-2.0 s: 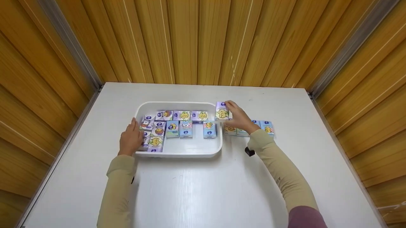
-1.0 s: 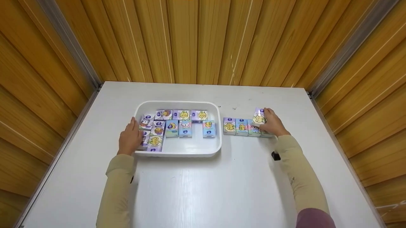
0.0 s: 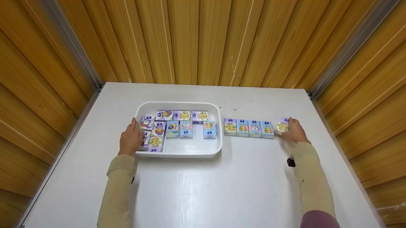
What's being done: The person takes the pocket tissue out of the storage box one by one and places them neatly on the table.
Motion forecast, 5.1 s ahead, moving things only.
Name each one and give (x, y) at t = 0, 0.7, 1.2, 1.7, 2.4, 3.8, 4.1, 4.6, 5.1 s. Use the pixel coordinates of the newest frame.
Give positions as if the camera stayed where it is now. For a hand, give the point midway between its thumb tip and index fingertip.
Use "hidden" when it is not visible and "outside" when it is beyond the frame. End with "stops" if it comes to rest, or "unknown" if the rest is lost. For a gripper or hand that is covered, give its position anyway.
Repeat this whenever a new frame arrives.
purple tissue pack with yellow cartoon: (283, 126) (280, 131) stops
blue tissue pack with yellow cartoon: (209, 130) (209, 130) (209, 130) (209, 130) (209, 130) (208, 130) (208, 130) (207, 132) (204, 139)
right hand: (290, 127) (287, 131) (284, 132) (281, 130) (258, 117) (210, 131) (209, 130) (207, 133) (204, 140)

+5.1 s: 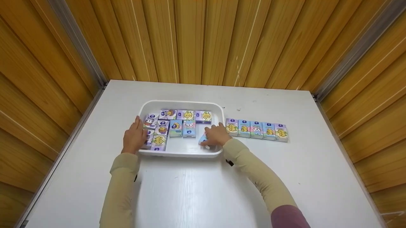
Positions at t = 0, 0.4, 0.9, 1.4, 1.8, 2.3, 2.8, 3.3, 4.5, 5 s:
blue tissue pack with yellow cartoon: (207, 139) (205, 144) (205, 146) (205, 147) (205, 147) (204, 145) (202, 141) (202, 139) (214, 119) (229, 111)
right hand: (207, 140) (207, 144) (209, 143) (205, 136) (206, 144) (207, 144) (206, 142) (208, 138) (221, 120) (235, 114)

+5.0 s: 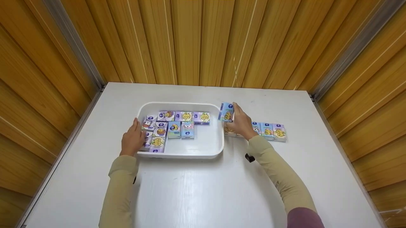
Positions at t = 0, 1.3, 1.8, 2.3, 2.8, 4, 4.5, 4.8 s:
blue tissue pack with yellow cartoon: (226, 112) (231, 140) (230, 141) (230, 142) (230, 142) stops
right hand: (233, 114) (237, 139) (237, 142) (237, 142) (237, 143) (219, 124) (199, 125) (195, 127)

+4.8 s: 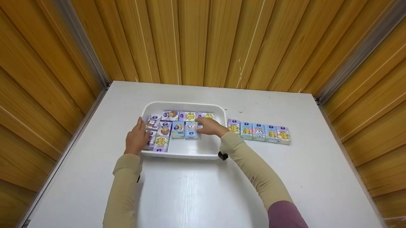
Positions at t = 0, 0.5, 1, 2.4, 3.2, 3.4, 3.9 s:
blue tissue pack with white and pink cartoon: (191, 130) (191, 130) (191, 130) (191, 133) (192, 140) (192, 142) (194, 146)
right hand: (199, 127) (198, 131) (199, 138) (201, 143) (197, 143) (198, 147) (207, 149)

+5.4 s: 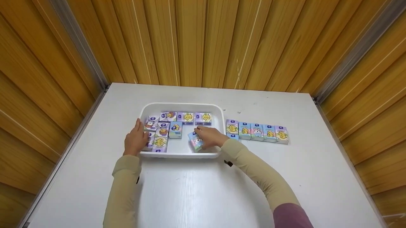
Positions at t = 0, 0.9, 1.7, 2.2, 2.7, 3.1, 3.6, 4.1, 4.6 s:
blue tissue pack with white and pink cartoon: (197, 141) (217, 121) (242, 133) (245, 144) stops
right hand: (201, 140) (222, 123) (246, 136) (251, 145) (251, 147) (250, 147) (246, 142) (240, 132) (228, 127)

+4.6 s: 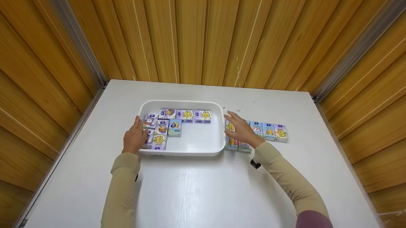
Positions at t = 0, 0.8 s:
right hand: (227, 125) (204, 117)

